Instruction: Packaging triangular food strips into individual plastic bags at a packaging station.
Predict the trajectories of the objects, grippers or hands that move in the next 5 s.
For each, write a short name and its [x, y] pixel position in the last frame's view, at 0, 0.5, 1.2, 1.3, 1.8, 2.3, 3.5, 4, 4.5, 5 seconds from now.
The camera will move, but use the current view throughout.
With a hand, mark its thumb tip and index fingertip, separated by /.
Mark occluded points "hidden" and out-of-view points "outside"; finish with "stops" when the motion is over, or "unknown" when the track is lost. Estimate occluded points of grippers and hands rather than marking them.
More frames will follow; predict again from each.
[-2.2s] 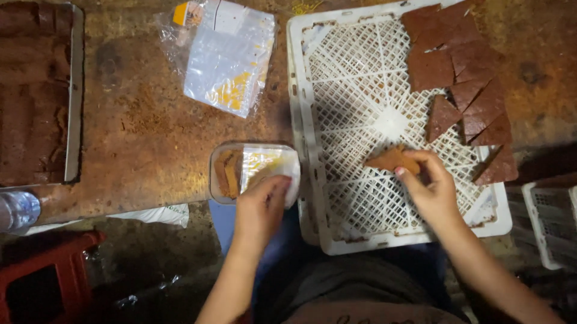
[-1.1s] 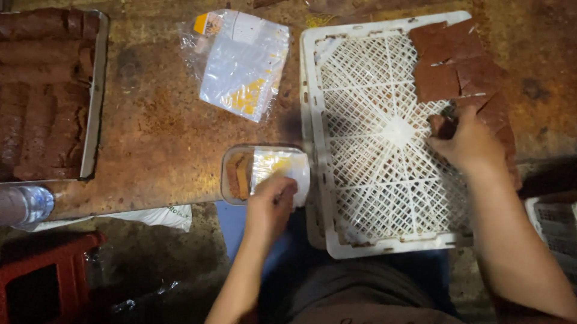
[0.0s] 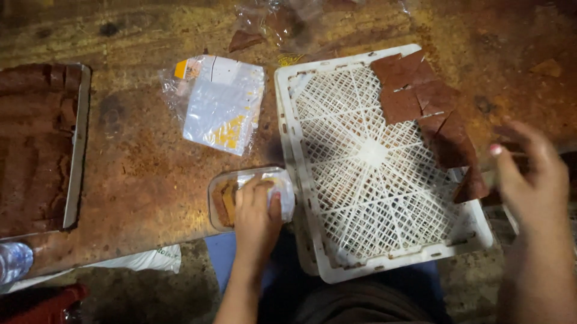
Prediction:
brown triangular food piece: hidden hidden hidden hidden [358, 143] [314, 184] hidden hidden hidden hidden
brown triangular food piece: hidden hidden hidden hidden hidden hidden hidden [331, 185] [333, 168] [338, 172]
small clear bag with yellow print: [269, 192] [269, 192] [269, 192] [269, 192] [270, 188] [292, 177] hidden hidden hidden hidden
small clear bag with yellow print: hidden hidden hidden hidden hidden [261, 184] [314, 180] hidden hidden hidden
left hand: [275, 193]/[271, 185] [285, 195]/[275, 176] [284, 193]/[276, 176] [285, 192]/[276, 176] [289, 210]/[292, 205] [306, 198]/[308, 168] [338, 200]/[344, 171] [285, 198]/[289, 194] [288, 196]/[298, 181] [285, 193]/[290, 190]
right hand: [497, 146]/[506, 122] [452, 137]/[448, 136] [388, 38]/[395, 27] [370, 65]/[381, 47] [361, 151]/[359, 143] [334, 195]/[316, 185] [345, 205]/[343, 176] [346, 207]/[326, 176] [339, 176]/[331, 165] [347, 182]/[337, 171]

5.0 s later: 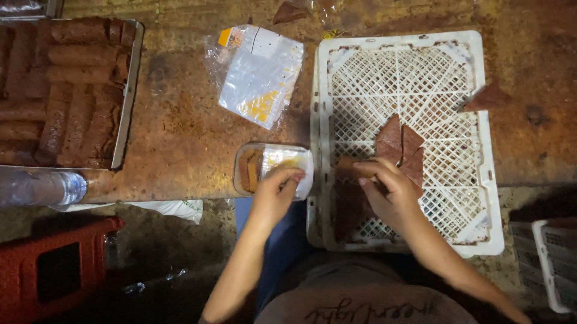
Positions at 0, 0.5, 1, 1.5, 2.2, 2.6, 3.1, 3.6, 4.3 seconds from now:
brown triangular food piece: [353, 167] [333, 184] [326, 183] [375, 141] hidden hidden hidden hidden hidden
brown triangular food piece: hidden hidden hidden hidden [365, 165] [352, 170] [330, 189] hidden hidden
brown triangular food piece: hidden hidden hidden hidden hidden hidden [385, 197] [361, 182] [339, 177]
small clear bag with yellow print: [288, 169] [299, 173] [304, 172] [365, 136] hidden hidden hidden hidden hidden
small clear bag with yellow print: hidden hidden hidden [277, 176] [283, 171] [287, 167] [310, 172] hidden hidden
small clear bag with yellow print: hidden hidden hidden hidden hidden hidden [279, 171] [289, 171] [327, 167]
left hand: [301, 177]/[305, 174] [314, 205]/[332, 176] [322, 185]/[333, 180] [316, 181]/[316, 166] [300, 176]/[300, 182] [318, 175]/[314, 176] [315, 190]/[327, 172] [315, 192]/[308, 186] [341, 205]/[351, 184]
right hand: [360, 179]/[352, 166] [337, 190]/[340, 185] [331, 196]/[332, 186] [390, 155]/[383, 125] [371, 177]/[363, 161] [364, 179]/[361, 167] [345, 209]/[333, 188] [347, 186]/[356, 180] [352, 193]/[355, 180]

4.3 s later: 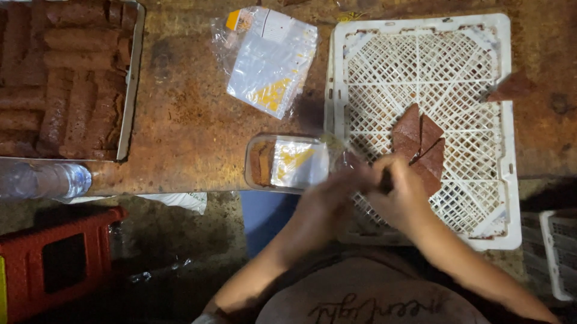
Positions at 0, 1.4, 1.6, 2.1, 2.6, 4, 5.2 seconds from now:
brown triangular food piece: hidden [408, 180] [410, 193] [372, 185] hidden hidden hidden
brown triangular food piece: hidden hidden hidden [431, 185] [424, 175] hidden hidden
brown triangular food piece: [429, 132] [429, 132] [429, 132] [429, 132] [429, 132] [407, 158] hidden
brown triangular food piece: hidden [409, 149] [409, 149] [409, 149] [409, 149] [409, 149] [392, 154]
small clear bag with yellow print: hidden [301, 163] [302, 164] [333, 145] hidden hidden hidden
left hand: [363, 200]/[375, 178] [319, 190]/[323, 185] [324, 180]/[321, 184] [369, 182]/[376, 164] [327, 184]/[319, 182] [322, 180]/[331, 166] [331, 187]/[339, 173]
right hand: [370, 187]/[374, 174] [396, 202]/[388, 169] [404, 211]/[411, 199] [372, 204]/[370, 177] [398, 191]/[425, 173] [409, 162]/[407, 138] [392, 161]/[389, 144]

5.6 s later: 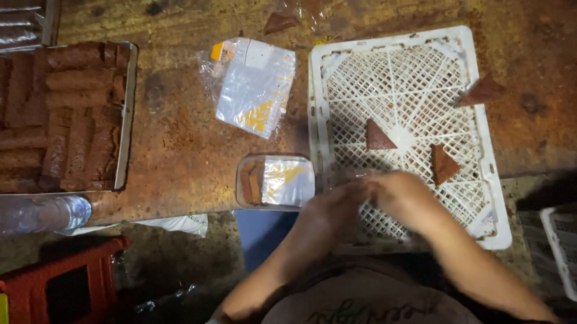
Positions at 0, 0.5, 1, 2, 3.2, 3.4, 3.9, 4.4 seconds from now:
brown triangular food piece: [378, 138] [376, 130] [305, 187] hidden hidden hidden hidden hidden
brown triangular food piece: [443, 165] [443, 165] [443, 165] [344, 176] hidden hidden hidden hidden
brown triangular food piece: [483, 91] [483, 91] [483, 91] [483, 91] [370, 156] [321, 186] [334, 180] hidden
small clear bag with yellow print: hidden hidden [272, 184] [295, 172] hidden hidden hidden hidden
small clear bag with yellow print: hidden hidden hidden hidden [291, 182] [298, 182] [320, 177] hidden
left hand: [360, 208]/[367, 189] [314, 202]/[316, 197] [305, 191]/[308, 165] [313, 201]/[325, 178] [306, 195]/[317, 184] [310, 197]/[316, 167] [334, 216]/[345, 173] [294, 216]/[300, 199]
right hand: [378, 181]/[368, 167] [380, 140]/[378, 129] [332, 198]/[314, 188] [354, 192]/[350, 173] [357, 174]/[353, 144] [332, 202]/[310, 185] [345, 193]/[354, 188] [402, 109]/[404, 79]

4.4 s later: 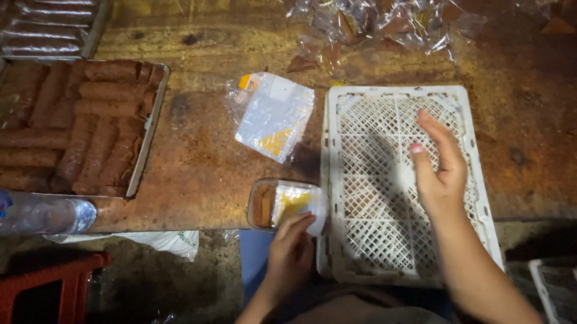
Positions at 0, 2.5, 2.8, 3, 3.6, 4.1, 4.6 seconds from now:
white plastic lattice tray: [403, 176] [403, 176] [403, 171] [412, 167] [495, 40] [316, 43] [304, 38]
off-white plastic lattice tray: hidden hidden [397, 172] [403, 170] [491, 51] [319, 55] [300, 43]
left hand: [306, 236]/[314, 219] [301, 299]/[297, 278] [301, 294]/[297, 272] [300, 292]/[296, 272] [299, 281]/[294, 263] [203, 210]/[197, 203] [196, 193]/[182, 181]

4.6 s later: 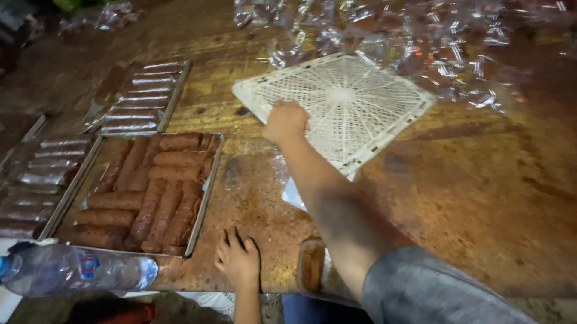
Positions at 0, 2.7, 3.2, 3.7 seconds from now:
white plastic lattice tray: [341, 96] [573, 89] [554, 135] [562, 192]
off-white plastic lattice tray: [339, 103] [562, 96] [534, 142] [528, 205]
left hand: [245, 240]/[232, 228] [241, 247]/[228, 240] stops
right hand: [271, 132]/[283, 105] outside outside outside

